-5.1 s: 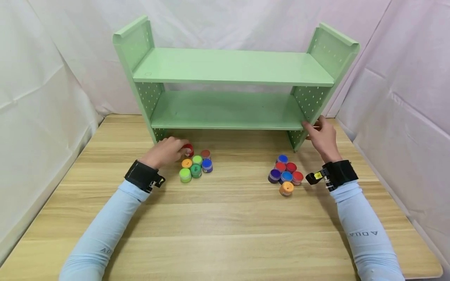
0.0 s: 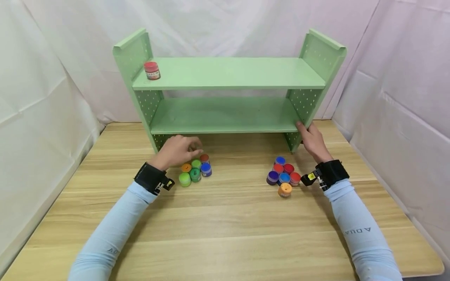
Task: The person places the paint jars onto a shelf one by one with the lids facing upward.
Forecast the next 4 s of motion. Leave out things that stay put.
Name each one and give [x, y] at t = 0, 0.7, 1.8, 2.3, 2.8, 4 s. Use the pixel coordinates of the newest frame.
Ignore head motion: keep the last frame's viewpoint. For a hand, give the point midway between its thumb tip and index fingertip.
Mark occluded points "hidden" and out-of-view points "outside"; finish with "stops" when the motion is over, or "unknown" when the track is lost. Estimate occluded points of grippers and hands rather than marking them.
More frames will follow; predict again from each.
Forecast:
reddish-brown paint jar: [205, 158] [202, 158] [194, 153] [193, 152] [196, 147] [189, 112]
left hand: [201, 151] [204, 157] [195, 153] [195, 152] [199, 147] [189, 111]

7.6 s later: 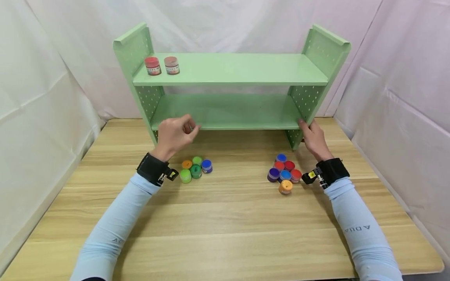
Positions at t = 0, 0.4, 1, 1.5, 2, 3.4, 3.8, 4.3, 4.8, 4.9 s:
lime green paint jar: [197, 161] [197, 161] [197, 159] [197, 156] [196, 153] [197, 149] [200, 143] [201, 129] [199, 113] [197, 109]
left hand: [194, 128] [199, 150] [199, 159] [197, 152] [197, 150] [198, 150] [201, 143] [202, 130] [198, 112] [197, 108]

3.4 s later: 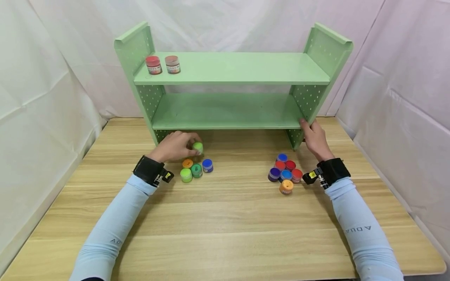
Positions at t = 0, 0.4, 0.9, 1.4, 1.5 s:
lime green paint jar: [198, 148] [200, 142] [202, 128] [199, 112] [198, 108]
left hand: [199, 149] [202, 142] [202, 129] [199, 112] [197, 108]

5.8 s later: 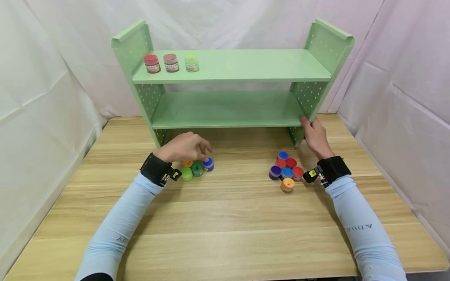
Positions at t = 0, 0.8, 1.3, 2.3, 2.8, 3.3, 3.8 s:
blue paint jar: [208, 164] [208, 160] [208, 159] [209, 157] [211, 145] [210, 127] [209, 100]
left hand: [209, 157] [209, 159] [210, 160] [211, 159] [214, 146] [211, 127] [209, 98]

